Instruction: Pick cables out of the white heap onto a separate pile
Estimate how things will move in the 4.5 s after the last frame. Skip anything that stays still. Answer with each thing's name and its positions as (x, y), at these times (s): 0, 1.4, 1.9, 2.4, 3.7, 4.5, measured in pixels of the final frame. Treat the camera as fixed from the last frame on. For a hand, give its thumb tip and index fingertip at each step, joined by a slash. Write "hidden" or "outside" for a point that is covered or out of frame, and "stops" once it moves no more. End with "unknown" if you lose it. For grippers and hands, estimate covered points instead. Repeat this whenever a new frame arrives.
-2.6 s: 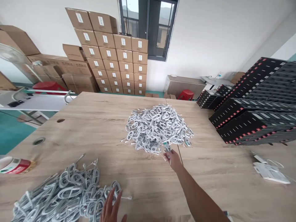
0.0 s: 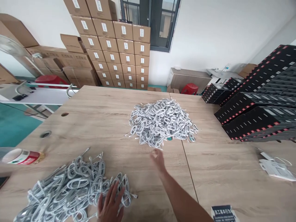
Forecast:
coiled white cable: hidden hidden (150, 135) (164, 161) hidden hidden
left hand: (117, 202)/(124, 187) (131, 171)/(128, 164) (116, 210)/(119, 191) (111, 211)/(114, 198) (109, 195)/(108, 185) (113, 199)/(119, 186)
right hand: (148, 155)/(151, 149) (152, 188)/(146, 182) (146, 136)/(151, 135) (165, 162)/(164, 164) (149, 145)/(147, 144) (139, 148)/(138, 141)

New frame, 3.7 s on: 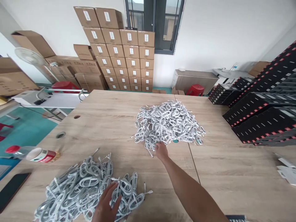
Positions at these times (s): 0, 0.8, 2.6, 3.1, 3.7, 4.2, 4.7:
coiled white cable: hidden hidden (162, 157) (156, 156) (139, 179) hidden hidden
coiled white cable: hidden hidden (149, 148) (149, 148) (149, 148) (149, 148) (150, 156)
left hand: (118, 194)/(117, 184) (122, 198)/(127, 186) (130, 195)/(130, 181) (144, 185)/(146, 173) (136, 178)/(136, 165) (97, 200)/(98, 190) (112, 201)/(113, 188)
right hand: (155, 147)/(153, 146) (146, 150)/(145, 142) (164, 154)/(165, 154) (159, 155)/(159, 154) (145, 179)/(144, 172) (163, 148)/(163, 143) (154, 158)/(151, 156)

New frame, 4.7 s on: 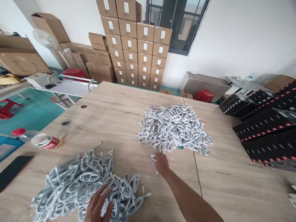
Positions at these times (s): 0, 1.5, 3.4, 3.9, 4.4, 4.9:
coiled white cable: hidden hidden hidden (163, 151) (169, 170) hidden
right hand: (157, 161)/(154, 158) (163, 146)/(168, 145) unknown

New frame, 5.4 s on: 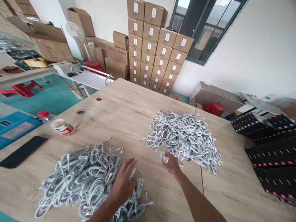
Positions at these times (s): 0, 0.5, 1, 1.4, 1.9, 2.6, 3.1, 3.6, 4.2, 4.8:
coiled white cable: (164, 158) (186, 174) (171, 175) (148, 188) (169, 196) (165, 198) (139, 214) hidden hidden hidden
coiled white cable: hidden (152, 137) (126, 168) (108, 186) (127, 185) (109, 197) hidden hidden hidden hidden
coiled white cable: hidden hidden hidden hidden hidden hidden hidden hidden (165, 135) (180, 165)
pile of coiled white cables: (90, 182) (90, 182) (90, 182) (90, 182) (90, 182) (90, 182) (90, 182) (93, 202) (97, 178) (97, 178)
left hand: (134, 172)/(137, 161) (158, 142)/(154, 142) (119, 175)/(115, 178) (100, 197)/(97, 203) (121, 193)/(118, 199) (105, 202)/(100, 208) outside (89, 189)/(90, 178) (123, 197)/(124, 188) (152, 180)/(151, 173)
right hand: (162, 161)/(162, 155) (179, 173)/(180, 173) (168, 179)/(169, 179) (142, 192)/(146, 188) (164, 197)/(166, 196) (159, 198)/(160, 197) (147, 196)/(152, 187) (134, 201)/(133, 192) (162, 145)/(160, 134) (183, 166)/(181, 164)

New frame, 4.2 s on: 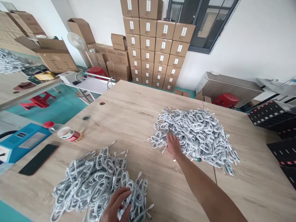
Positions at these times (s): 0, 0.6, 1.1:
coiled white cable: (170, 134) (189, 167) (128, 190)
left hand: (129, 202)/(131, 192) (158, 185)/(157, 176) (124, 197)/(124, 178)
right hand: (168, 145)/(166, 133) (192, 168)/(189, 165) (127, 215)/(126, 200)

